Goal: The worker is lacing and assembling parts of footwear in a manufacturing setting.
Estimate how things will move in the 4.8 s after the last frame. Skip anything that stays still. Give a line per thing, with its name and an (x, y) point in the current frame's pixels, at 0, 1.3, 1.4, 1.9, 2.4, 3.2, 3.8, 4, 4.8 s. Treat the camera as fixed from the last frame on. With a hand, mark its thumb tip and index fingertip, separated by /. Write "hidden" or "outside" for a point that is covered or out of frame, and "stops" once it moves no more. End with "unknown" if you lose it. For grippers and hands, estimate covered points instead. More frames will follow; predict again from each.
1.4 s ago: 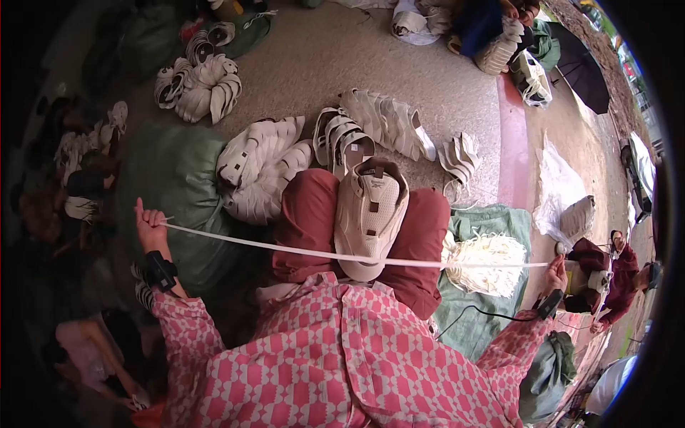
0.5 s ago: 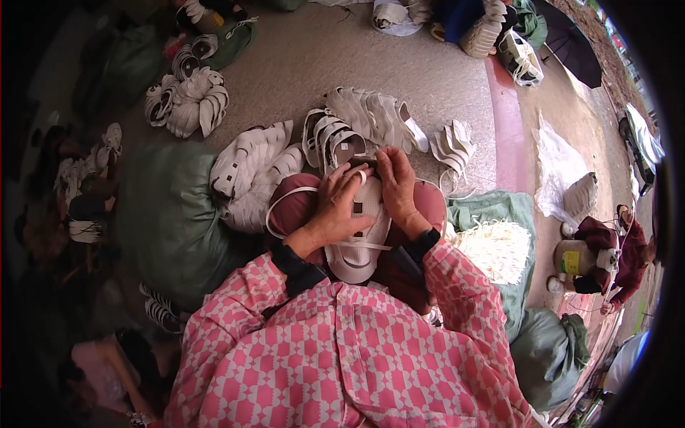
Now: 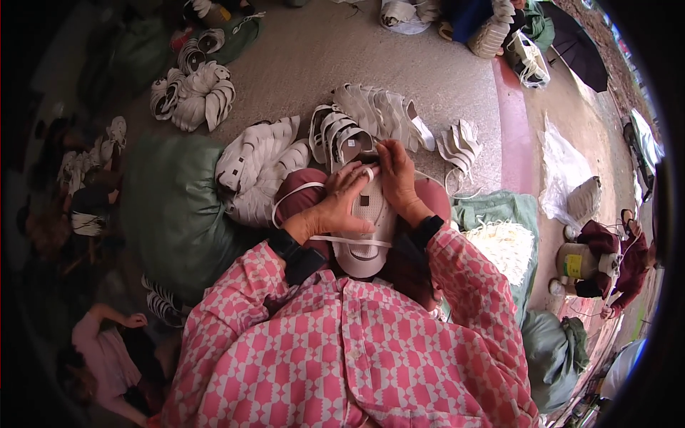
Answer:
white flat shoelace: (359, 242) (362, 228) (362, 229) (361, 230) (362, 237) (361, 239) (367, 227) stops
left hand: (371, 227)/(374, 171) (360, 237)/(363, 228) (360, 236)/(362, 228) (357, 236)/(356, 224) (347, 229)/(346, 221) (334, 227)/(327, 228) (162, 228)/(164, 218) (143, 252)/(146, 243) (371, 216)/(372, 212)
right hand: (380, 147)/(382, 145) (385, 243)/(379, 231) (382, 240)/(376, 230) (383, 236)/(383, 229) (380, 244)/(384, 225) (422, 259)/(419, 262) (543, 266)/(542, 272) (535, 276)/(535, 279) (398, 229)/(399, 226)

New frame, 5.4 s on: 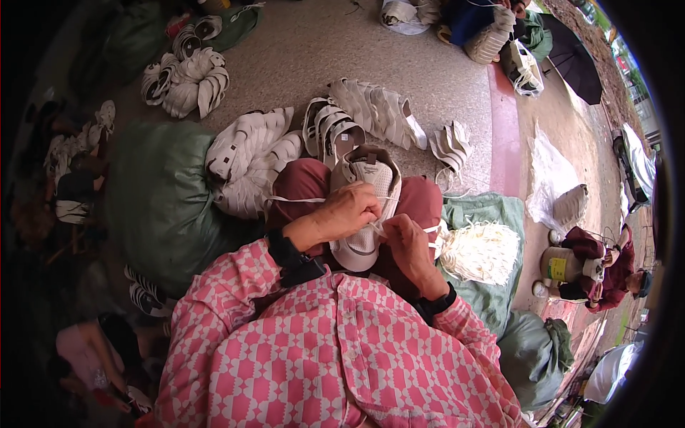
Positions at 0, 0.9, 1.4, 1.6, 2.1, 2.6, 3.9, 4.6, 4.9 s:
white flat shoelace: (374, 225) (376, 225) (377, 224) (376, 220) (364, 221) (349, 223) (355, 222) (362, 224) (361, 223)
left hand: (373, 215)/(373, 213) (375, 218)/(377, 213) (372, 216)/(376, 212) (373, 215)/(376, 211) (364, 195)/(363, 192) (315, 190)/(316, 168) (354, 221)/(347, 221) (344, 221)/(353, 202) (344, 228)/(350, 208)
right hand: (386, 227)/(390, 226) (387, 226)/(388, 205) (384, 226)/(390, 210) (384, 225)/(391, 213) (383, 228)/(390, 216) (375, 229)/(372, 217) (377, 210)/(374, 212) (373, 201)/(367, 200) (364, 209)/(359, 206)

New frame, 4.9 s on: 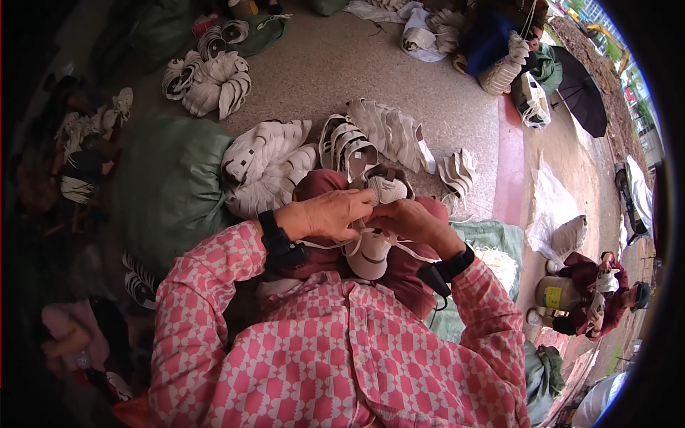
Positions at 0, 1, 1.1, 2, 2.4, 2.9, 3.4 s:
white flat shoelace: (372, 235) (375, 235) (375, 235) (399, 219) (392, 209) (392, 219) (388, 220)
left hand: (355, 239)/(363, 220) (358, 234)/(364, 218) (359, 232)/(365, 217) (373, 234)/(366, 223) (399, 178)/(401, 145) (405, 175)/(415, 177) (399, 190)/(409, 186)
right hand: (376, 223)/(371, 220) (374, 227)/(374, 228) (373, 226)/(373, 228) (482, 127)/(477, 126) (426, 154)/(422, 150) (409, 161)/(407, 155) (399, 172)/(398, 151)

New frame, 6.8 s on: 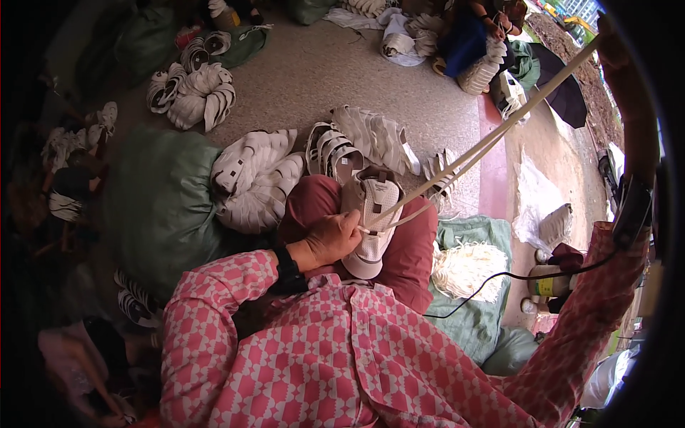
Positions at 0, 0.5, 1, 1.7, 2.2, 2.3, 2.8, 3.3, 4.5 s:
white flat shoelace: (428, 189) (427, 185) (435, 190) (432, 196) (377, 230) (371, 233) (378, 241) (374, 238) (392, 234)
left hand: (356, 229)/(351, 227) (361, 271)/(379, 262) (365, 249)/(372, 242) (392, 235)/(396, 230) (233, 166)/(244, 184) (237, 179)/(245, 200) (384, 225)/(389, 217) (374, 227)/(383, 225) (374, 231)/(378, 223)

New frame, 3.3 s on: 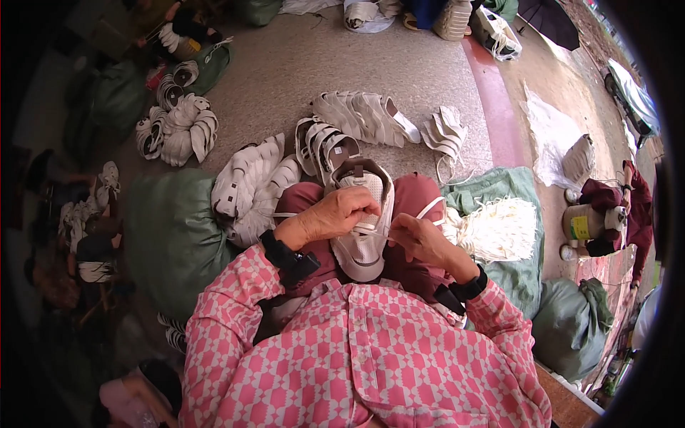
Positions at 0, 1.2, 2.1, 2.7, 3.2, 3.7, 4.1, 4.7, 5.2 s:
white flat shoelace: (369, 228) (393, 217) (379, 232) (380, 231) (385, 222) (383, 222) (315, 203) (340, 212) (339, 207)
left hand: (365, 217)/(374, 213) (367, 221)/(369, 213) (378, 222)/(378, 219) (377, 223)/(379, 220) (377, 221)/(379, 220) (383, 222)/(381, 221) (155, 154)/(154, 153) (322, 208)/(312, 194) (323, 188)/(315, 183)
right hand: (395, 237)/(395, 235) (451, 193)/(450, 201) (395, 232)/(394, 230) (391, 231)/(389, 231) (392, 227)/(393, 207) (393, 228)/(395, 210) (400, 220)/(388, 209) (400, 209)/(393, 195) (378, 211)/(376, 203)

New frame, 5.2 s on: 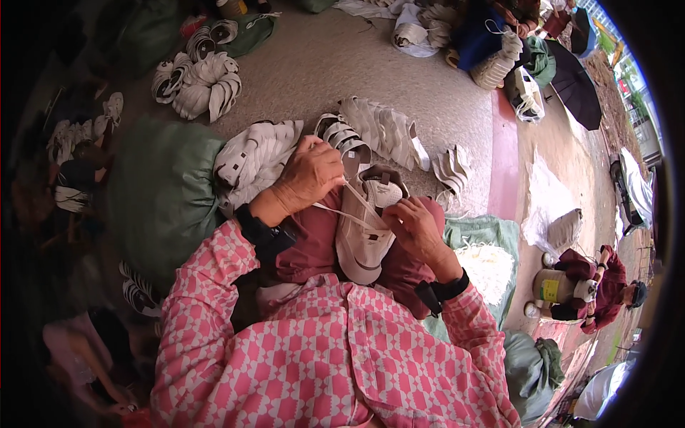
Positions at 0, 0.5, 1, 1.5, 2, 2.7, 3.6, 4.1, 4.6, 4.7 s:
white flat shoelace: (355, 208) (345, 212) (370, 230) (361, 224) (362, 231) (361, 233) (360, 224) (388, 226) (404, 219) (405, 216)
left hand: (345, 185)/(340, 178) (324, 203)/(343, 206) (183, 194)/(188, 191) (173, 178)/(183, 171) (351, 228)/(348, 230) (349, 231)/(341, 230) (356, 225)/(354, 212) (364, 236)/(360, 224) (353, 238)/(355, 228) (355, 238)/(359, 227)
right hand: (390, 222)/(390, 215) (377, 230)/(376, 221) (548, 257)/(544, 257) (469, 243)/(465, 243) (373, 245)/(369, 232) (370, 251)/(365, 232) (363, 224)/(362, 221) (405, 173)/(396, 176) (561, 175)/(562, 181) (571, 181)/(573, 188)

